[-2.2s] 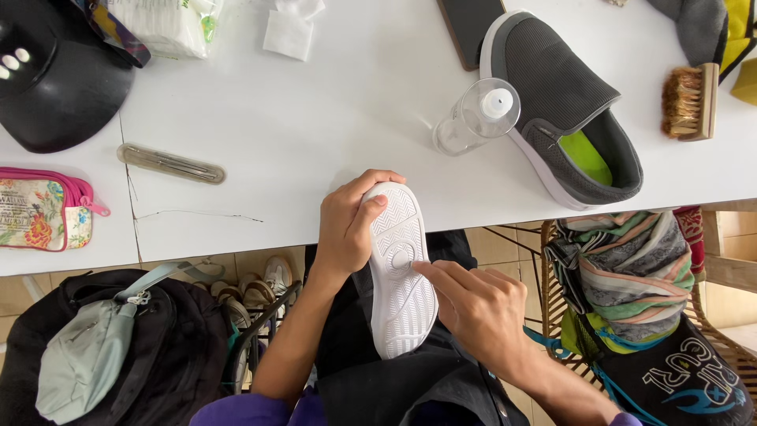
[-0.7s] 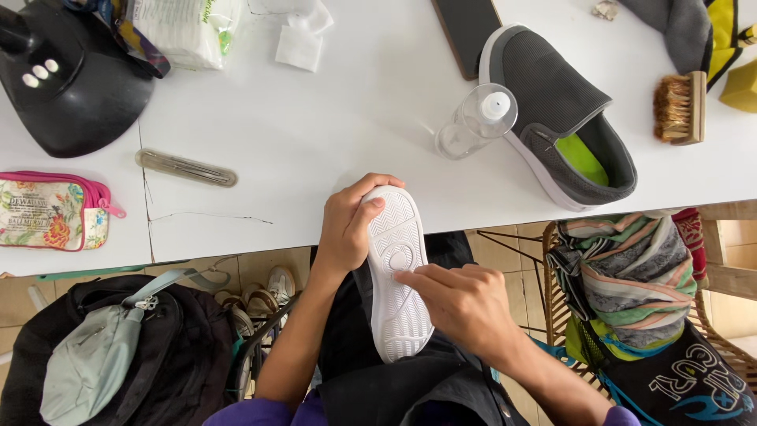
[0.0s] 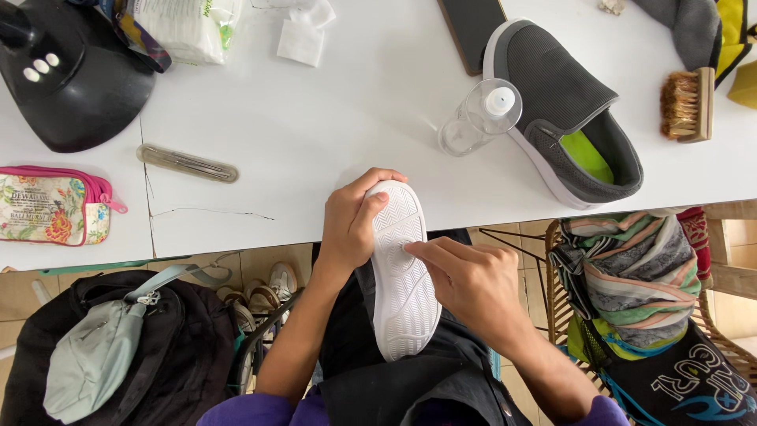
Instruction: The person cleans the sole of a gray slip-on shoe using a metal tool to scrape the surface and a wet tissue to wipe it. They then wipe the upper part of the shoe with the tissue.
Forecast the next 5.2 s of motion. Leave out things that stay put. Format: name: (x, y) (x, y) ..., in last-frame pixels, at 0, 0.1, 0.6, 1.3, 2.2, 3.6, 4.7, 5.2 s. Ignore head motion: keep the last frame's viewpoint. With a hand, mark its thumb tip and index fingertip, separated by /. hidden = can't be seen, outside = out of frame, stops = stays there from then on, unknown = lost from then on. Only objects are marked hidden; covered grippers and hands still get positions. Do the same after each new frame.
small wad of wet tissue: (403, 248) (404, 248) (410, 253) (410, 263) (418, 259) (407, 241) (412, 242) (402, 259)
right hand: (426, 249)/(415, 256) (427, 250)/(415, 256) (424, 258)/(411, 256) (436, 263)/(416, 265) (433, 264)/(421, 256) (430, 240)/(421, 249) (425, 243)/(420, 247) (419, 263)/(406, 260)

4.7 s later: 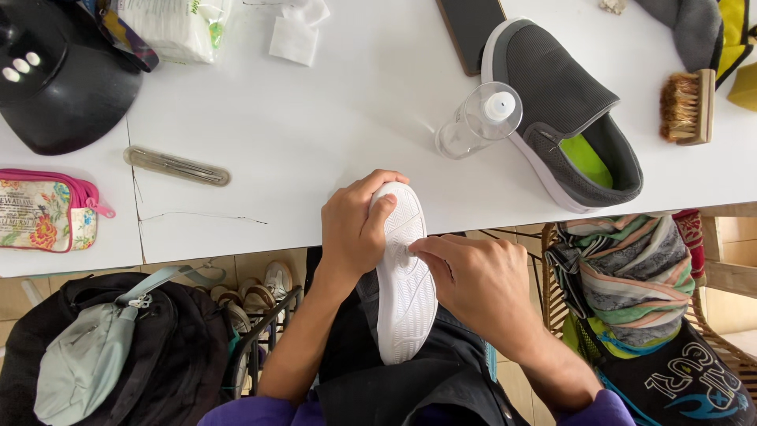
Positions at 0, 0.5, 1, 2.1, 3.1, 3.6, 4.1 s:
small wad of wet tissue: (409, 250) (400, 267) (405, 268) (416, 258) (410, 251) (407, 246) hidden
right hand: (423, 251)/(418, 254) (416, 271)/(403, 268) (424, 269)/(411, 269) (430, 264)/(420, 255) (401, 256)/(393, 269) (426, 250)/(413, 252) (415, 249)/(402, 253)

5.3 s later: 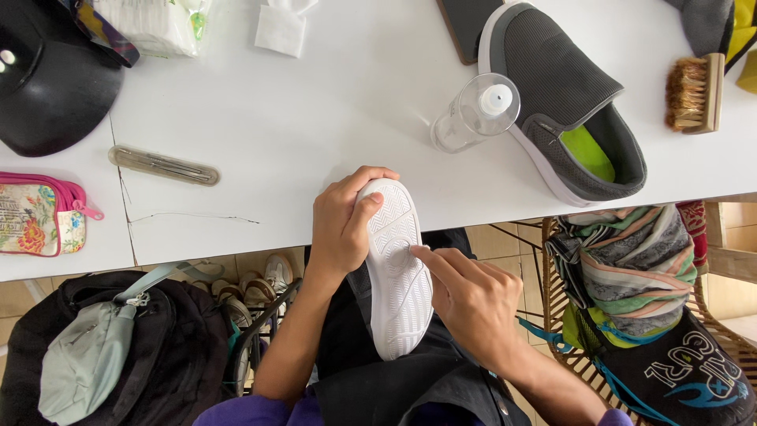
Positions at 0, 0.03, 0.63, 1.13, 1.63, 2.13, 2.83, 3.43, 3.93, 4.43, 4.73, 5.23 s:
gray slip-on shoe with white sole: (397, 270) (398, 270) (392, 283) (396, 288) (390, 285) (386, 283) (386, 281) (381, 282) (381, 280) (376, 284) (376, 282) (379, 279)
small wad of wet tissue: (410, 250) (411, 250) (414, 242) (416, 235) (407, 235) (405, 223) (394, 218) (381, 237) (381, 247) (382, 256) (380, 236) hidden
left hand: (375, 193)/(396, 182) (375, 193)/(396, 183) (367, 198)/(393, 183) (423, 253)/(416, 241) (410, 247)/(405, 235) (407, 244)/(397, 220) (393, 231)/(388, 218) (387, 249)/(381, 236) (384, 251)/(371, 242) (346, 200)/(389, 197) (348, 197)/(389, 197) (349, 191)/(389, 191)
right hand: (430, 256)/(413, 251) (431, 254)/(413, 249) (383, 269)/(375, 276) (425, 234)/(427, 224) (411, 238)/(413, 229) (407, 226)/(408, 219) (414, 225)/(407, 224) (399, 243)/(382, 240) (392, 239)/(377, 244) (377, 251)/(368, 248) (407, 218)/(389, 237) (395, 243)/(366, 248)

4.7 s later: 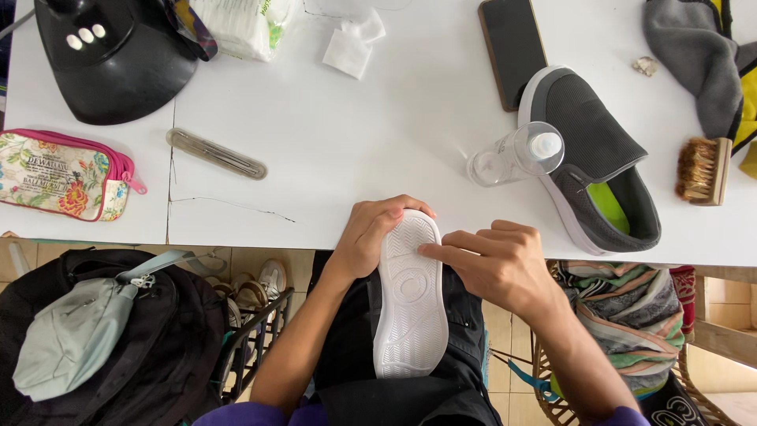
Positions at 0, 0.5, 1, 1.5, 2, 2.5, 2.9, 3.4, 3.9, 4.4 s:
gray slip-on shoe with white sole: (410, 292) (415, 289) (415, 294) (415, 290) (415, 291) (416, 287) (416, 281) (415, 269) (415, 271) (418, 277)
small wad of wet tissue: (421, 250) hidden hidden hidden hidden hidden hidden hidden hidden (436, 219)
left hand: (399, 208)/(431, 215) (401, 203)/(433, 210) (401, 203)/(432, 210) (395, 198)/(432, 210) (393, 198)/(430, 208) (394, 195)/(431, 208) (395, 190)/(430, 211) (396, 187)/(431, 204) (395, 188)/(431, 205) (399, 193)/(433, 207)
right hand: (450, 237)/(430, 251) (438, 257)/(406, 259) (436, 262)/(403, 260) (438, 253)/(408, 239) (434, 264)/(401, 250) (445, 229)/(413, 222) (456, 209)/(430, 206) (450, 214)/(422, 209) (461, 211)/(438, 216) (462, 225)/(445, 226)

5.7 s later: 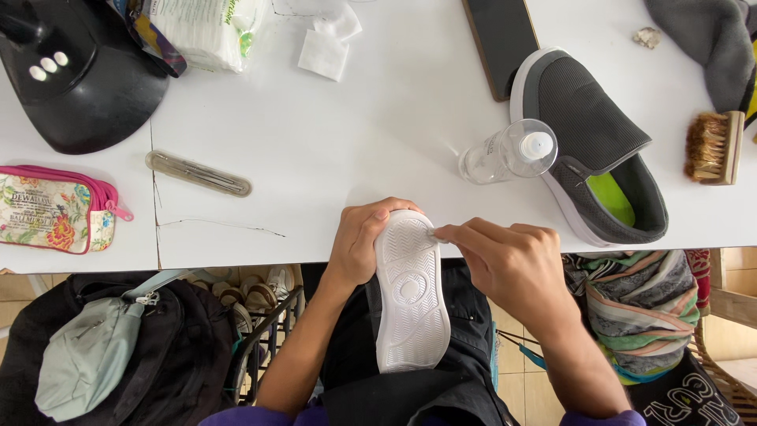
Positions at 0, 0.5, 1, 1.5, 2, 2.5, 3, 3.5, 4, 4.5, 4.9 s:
small wad of wet tissue: (433, 234) (427, 250) (430, 247) (432, 245) (434, 242) (422, 240) (435, 243) (396, 253) (377, 260) hidden hidden
thin metal scraping tool: hidden hidden hidden hidden hidden (465, 232) (452, 202) stops
left hand: (384, 205)/(422, 211) (383, 204)/(421, 212) (379, 206)/(419, 213) (380, 203)/(419, 209) (388, 219)/(414, 199) (429, 249)/(414, 239) (433, 251)/(425, 239) (382, 190)/(437, 208) (367, 186)/(427, 212) (350, 193)/(427, 211) (342, 191)/(426, 207)
right hand: (459, 233)/(447, 241) (452, 236)/(442, 251) (406, 266)/(399, 278) (433, 257)/(405, 263) (437, 240)/(425, 233) (467, 235)/(459, 224) (427, 262)/(440, 230) (410, 261)/(403, 263) (392, 259)/(380, 257) (392, 239)/(378, 234) (401, 222)/(386, 227)

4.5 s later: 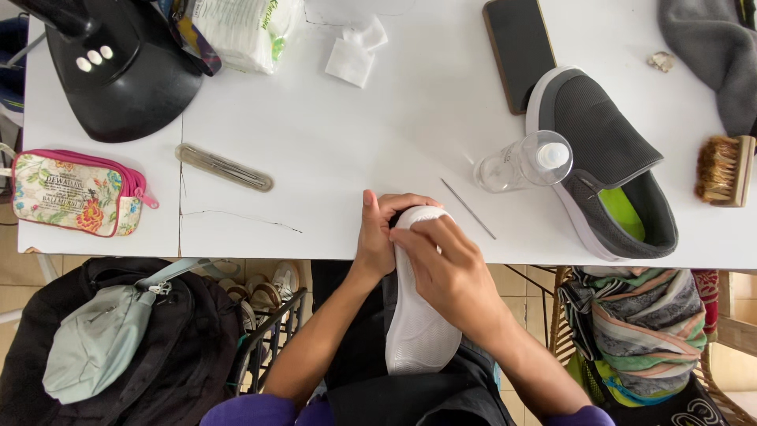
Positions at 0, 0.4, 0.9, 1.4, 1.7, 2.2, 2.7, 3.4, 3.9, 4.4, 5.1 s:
gray slip-on shoe with white sole: (416, 291) (419, 289) (420, 285) (422, 285) (422, 284) (423, 284) (419, 289) (417, 295) (407, 310) (400, 262) (408, 259)
small wad of wet tissue: hidden hidden hidden hidden hidden hidden hidden hidden (453, 233) (376, 220) (382, 218)
left hand: (370, 191)/(441, 215) (361, 191)/(441, 210) (366, 186)/(441, 204) (365, 187)/(436, 205) (374, 186)/(434, 211) (375, 185)/(435, 204) (370, 190)/(429, 206) (357, 194)/(419, 207) (363, 314)/(430, 216) (374, 311)/(349, 210) (383, 300)/(360, 205)
right hand: (408, 238)/(395, 232) (418, 222)/(403, 226) (415, 235)/(403, 237) (429, 231)/(414, 231) (426, 270)/(412, 262) (440, 206)/(432, 200) (405, 227)/(397, 222) (449, 223)/(438, 220) (460, 233)/(454, 233) (388, 222)/(382, 221) (392, 223)/(386, 222)

